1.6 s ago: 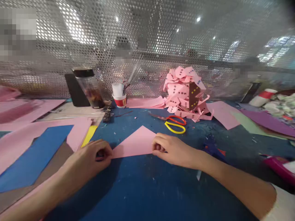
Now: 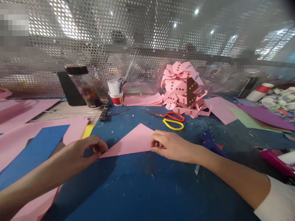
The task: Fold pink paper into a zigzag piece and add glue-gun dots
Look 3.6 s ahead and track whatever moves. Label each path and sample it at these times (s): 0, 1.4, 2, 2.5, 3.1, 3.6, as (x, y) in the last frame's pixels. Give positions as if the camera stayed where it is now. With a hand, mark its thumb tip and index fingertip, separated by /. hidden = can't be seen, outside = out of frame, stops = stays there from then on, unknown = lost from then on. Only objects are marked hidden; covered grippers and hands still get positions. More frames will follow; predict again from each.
left hand: (100, 151)/(105, 151) (113, 156)/(118, 155) (116, 157)/(119, 157) (120, 155)/(117, 155) (119, 149)/(115, 151) (117, 150)/(114, 151)

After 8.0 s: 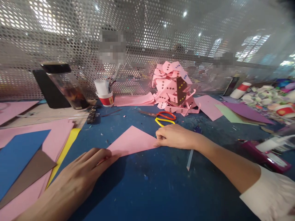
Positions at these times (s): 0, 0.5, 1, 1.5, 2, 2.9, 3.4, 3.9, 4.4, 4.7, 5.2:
left hand: (102, 167)/(120, 157) (112, 169)/(124, 154) (116, 172)/(124, 154) (120, 175)/(128, 153) (118, 175)/(127, 153) (119, 175)/(128, 153) (120, 174)/(129, 153) (121, 174)/(130, 153) (128, 171)/(130, 159) (126, 168)/(131, 154) (127, 169)/(131, 154)
right hand: (154, 145)/(165, 143) (156, 145)/(165, 143) (159, 145)/(164, 144) (161, 144)/(164, 143) (165, 144)/(165, 144) (167, 143)/(165, 144) (169, 143)/(165, 144) (170, 142)/(165, 145) (158, 141)/(155, 143) (143, 151)/(141, 150) (143, 150)/(140, 151)

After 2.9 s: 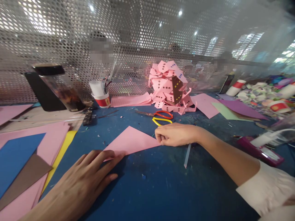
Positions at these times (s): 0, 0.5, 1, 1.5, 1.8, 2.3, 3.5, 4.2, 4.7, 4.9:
left hand: (116, 176)/(125, 154) (118, 175)/(126, 153) (119, 175)/(127, 154) (125, 172)/(127, 159) (124, 168)/(128, 154) (124, 169)/(129, 155) (125, 158)/(129, 156) (127, 153)/(130, 151) (127, 151)/(130, 150) (128, 150)/(129, 150)
right hand: (164, 142)/(162, 143) (166, 141)/(162, 143) (167, 141)/(162, 144) (154, 140)/(152, 143) (140, 151)/(138, 150) (140, 150)/(137, 151) (137, 150)/(137, 150) stops

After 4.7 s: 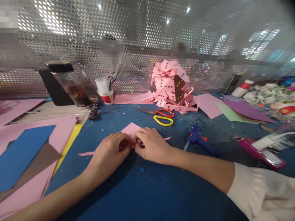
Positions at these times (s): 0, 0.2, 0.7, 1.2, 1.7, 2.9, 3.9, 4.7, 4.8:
left hand: (127, 145)/(130, 145) (129, 144)/(130, 144) (128, 144)/(130, 144) (126, 147)/(131, 145) (123, 148)/(129, 147) (124, 146)/(128, 145) stops
right hand: (138, 145)/(136, 143) (137, 144)/(136, 143) (136, 146)/(136, 143) (139, 146)/(137, 144) (142, 145)/(136, 144) (142, 145)/(138, 144) (149, 144)/(137, 146) (145, 142)/(138, 143) (146, 142)/(138, 143)

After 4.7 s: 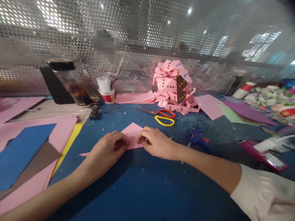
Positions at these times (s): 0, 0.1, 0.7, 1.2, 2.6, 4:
left hand: (124, 144)/(128, 144) (123, 145)/(128, 143) (120, 147)/(128, 144) (117, 149)/(129, 143) (114, 149)/(126, 144) (110, 147)/(122, 144)
right hand: (146, 142)/(139, 144) (147, 142)/(139, 144) (152, 144)/(141, 145) (154, 144)/(141, 145) (159, 143)/(144, 145) (162, 140)/(151, 142)

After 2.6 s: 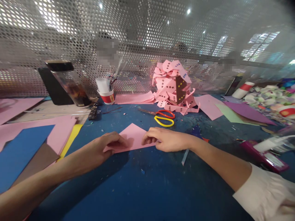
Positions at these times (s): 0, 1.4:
right hand: (159, 144)/(144, 146) (162, 141)/(150, 143)

